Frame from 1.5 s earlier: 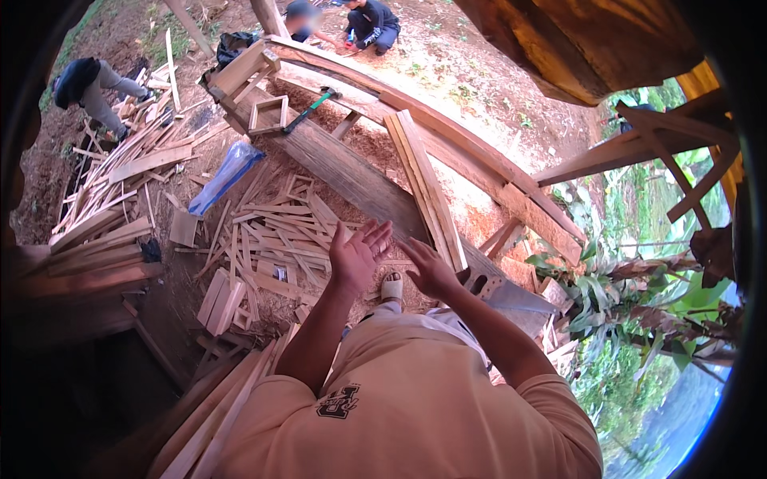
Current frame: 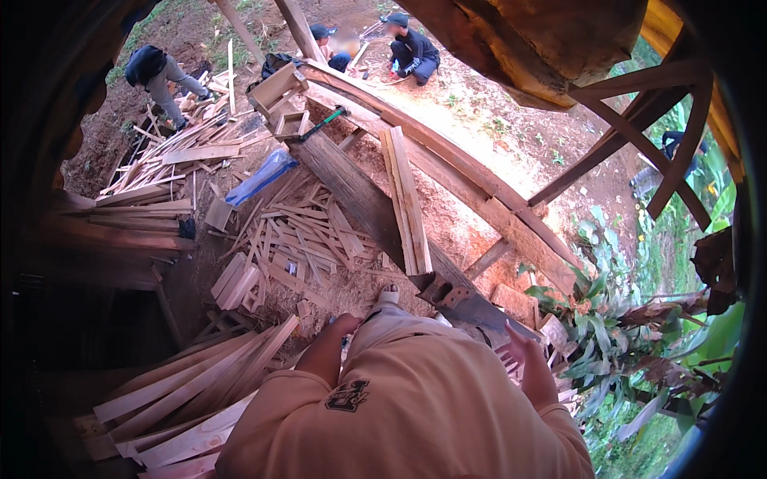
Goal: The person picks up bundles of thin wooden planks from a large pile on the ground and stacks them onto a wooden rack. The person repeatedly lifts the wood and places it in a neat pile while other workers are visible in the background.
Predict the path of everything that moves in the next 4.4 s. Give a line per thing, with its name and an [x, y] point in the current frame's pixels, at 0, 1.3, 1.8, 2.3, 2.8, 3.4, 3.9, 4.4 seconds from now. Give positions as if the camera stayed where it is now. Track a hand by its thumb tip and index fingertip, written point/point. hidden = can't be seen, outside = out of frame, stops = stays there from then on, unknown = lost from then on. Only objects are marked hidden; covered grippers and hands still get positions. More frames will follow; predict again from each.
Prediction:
left hand: [364, 319]/[355, 328] [347, 356]/[347, 362] [339, 335]/[340, 334] [325, 340]/[327, 350] [316, 340]/[321, 352] [323, 353]/[324, 360] [316, 328]/[314, 335] [314, 344]/[313, 356]
right hand: [506, 323]/[495, 357] [472, 328]/[481, 350] [429, 261]/[442, 243] [429, 270]/[448, 258] [422, 267]/[442, 251] [427, 270]/[450, 259] [432, 273]/[449, 260] [423, 277]/[443, 262]

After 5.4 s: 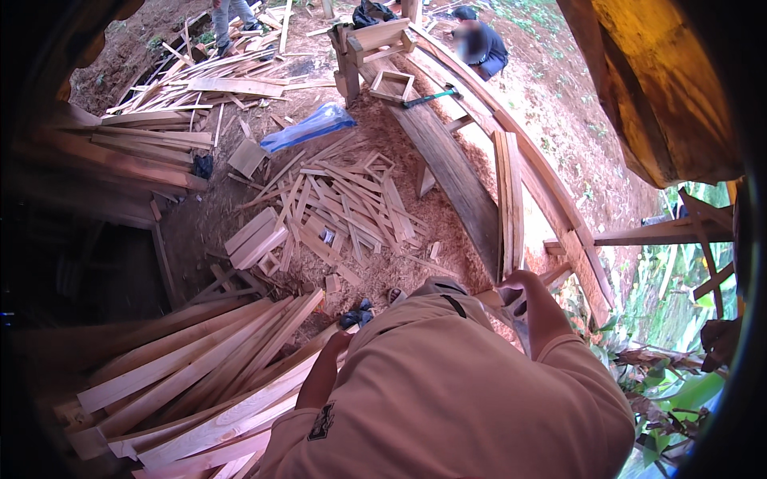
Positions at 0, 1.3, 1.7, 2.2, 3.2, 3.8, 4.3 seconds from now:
left hand: [359, 335]/[352, 340] [364, 347]/[365, 346] [382, 346]/[374, 347] [367, 324]/[366, 330] [329, 324]/[329, 329] [253, 297]/[259, 303] [255, 306]/[263, 311]
right hand: [494, 287]/[507, 275] [500, 287]/[512, 274] [502, 289]/[511, 273] [506, 268]/[512, 258] [423, 232]/[436, 227] [337, 199]/[352, 195] [302, 187]/[315, 184]

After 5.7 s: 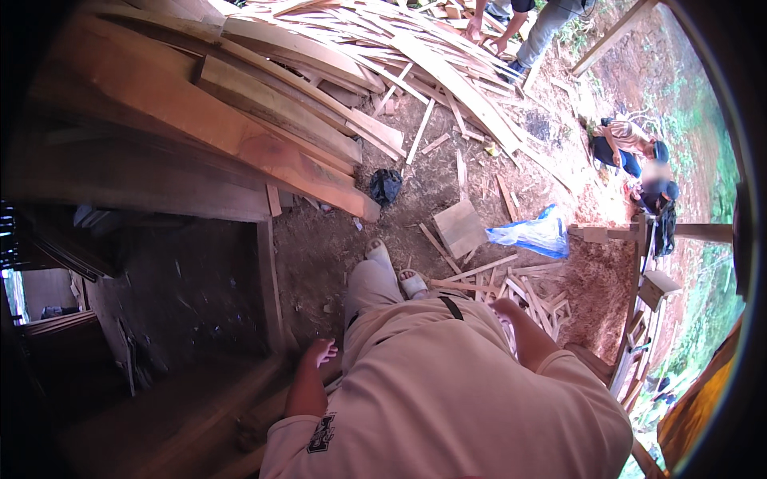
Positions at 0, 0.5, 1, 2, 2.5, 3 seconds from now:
left hand: [332, 338]/[334, 345] [313, 253]/[314, 259] [332, 226]/[326, 231] [407, 136]/[401, 138] [418, 99]/[403, 91] [336, 91]/[328, 94]
right hand: [487, 311]/[489, 308] [467, 261]/[468, 265] [464, 299]/[465, 302] [532, 140]/[529, 147] [510, 171]/[509, 177] [518, 139]/[519, 146]

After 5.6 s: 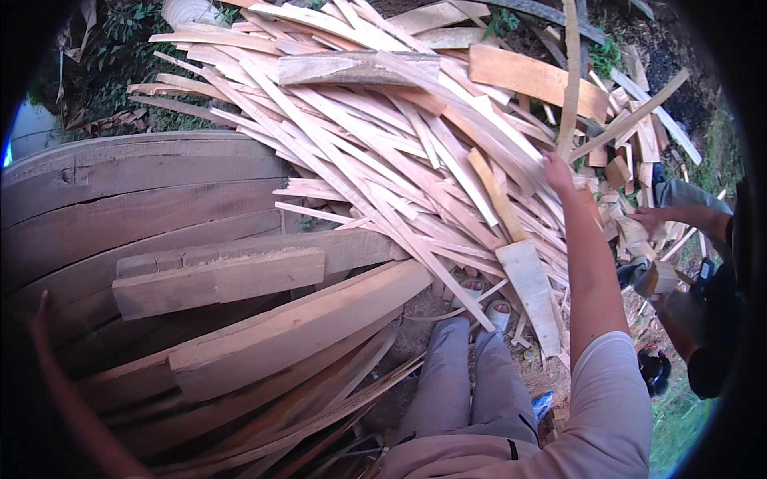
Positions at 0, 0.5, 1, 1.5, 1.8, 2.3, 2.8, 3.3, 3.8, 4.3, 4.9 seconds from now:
long thin wooden plank: [461, 105] [459, 103] [480, 125] [521, 127] [505, 129] [542, 196] [570, 371] [554, 395] [550, 374] [503, 374] [411, 359]
right hand: [543, 157]/[544, 155] [543, 161]/[547, 155] [552, 189]/[559, 182] [576, 179]/[585, 163] [584, 215]/[593, 198] [582, 302]/[597, 284] [595, 432]/[610, 423] [598, 448]/[606, 443] [579, 435]/[580, 435] [574, 425]/[581, 420] [539, 423]/[543, 417]

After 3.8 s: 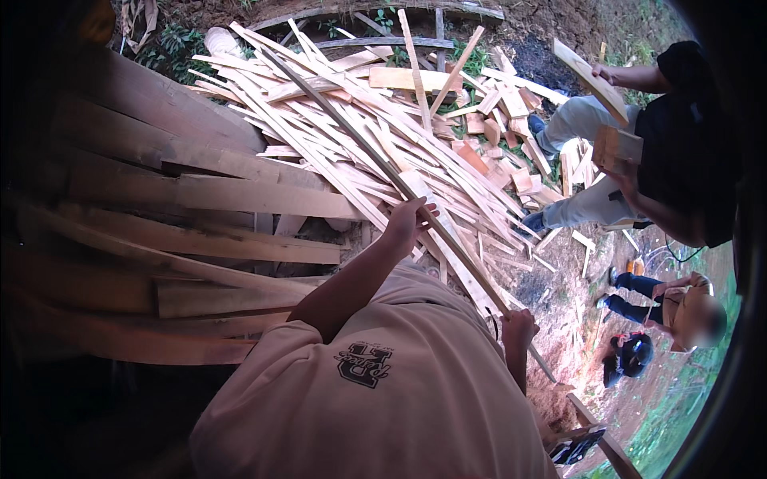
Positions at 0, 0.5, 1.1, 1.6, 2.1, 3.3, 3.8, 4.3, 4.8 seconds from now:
long thin wooden plank: [406, 192] [375, 200] [307, 162] [282, 175] [267, 198] [265, 245] [285, 247] [265, 246] [249, 205]
long thin wooden plank: [338, 180] [338, 180] [338, 180] [338, 180] [338, 180] [338, 180] [308, 167] [308, 157] [374, 176]
left hand: [421, 198]/[428, 200] [367, 180]/[384, 194] [349, 167]/[370, 178] [337, 185]/[355, 191] [321, 200]/[339, 203] [316, 212]/[327, 214] [290, 203]/[300, 218] [298, 205]/[310, 216] [304, 191]/[318, 198]
right hand: [506, 319]/[507, 320] [498, 315]/[504, 309] [473, 348]/[479, 347] [475, 338]/[478, 338] [475, 334]/[478, 336] [413, 246]/[418, 249] [382, 225]/[382, 223] [384, 222]/[384, 220] [434, 227]/[441, 216]

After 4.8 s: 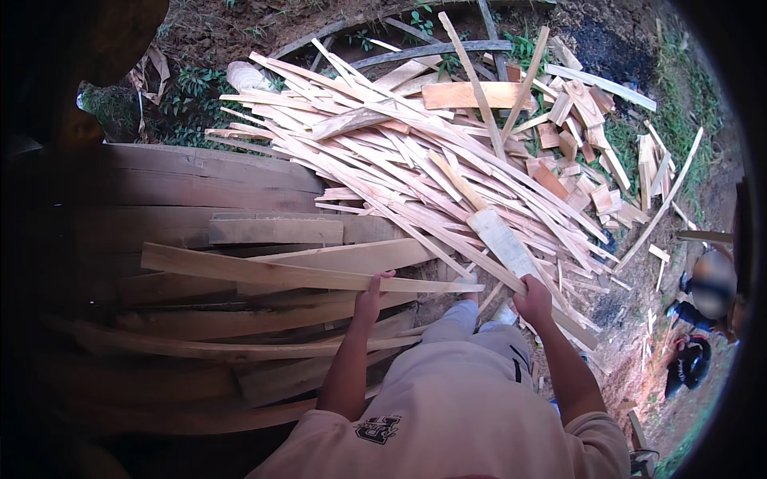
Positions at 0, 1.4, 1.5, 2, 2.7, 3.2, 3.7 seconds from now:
long thin wooden plank: [318, 278] [323, 246] [322, 246] [342, 248] [352, 236] [352, 257] [319, 273]
long thin wooden plank: [449, 237] [464, 229] [462, 230] [482, 240] [479, 223] [485, 225] [497, 162]
left hand: [375, 274]/[391, 276] [376, 257]/[389, 262] [376, 256]/[390, 261] [362, 251]/[374, 244] [307, 216]/[321, 200] [216, 199]/[251, 202] [214, 232]/[238, 248]
right hand: [516, 296]/[523, 283] [540, 340]/[538, 350] [539, 338]/[538, 351] [541, 332]/[543, 351] [542, 342]/[547, 348] [547, 349]/[556, 348] [533, 239]/[581, 209]

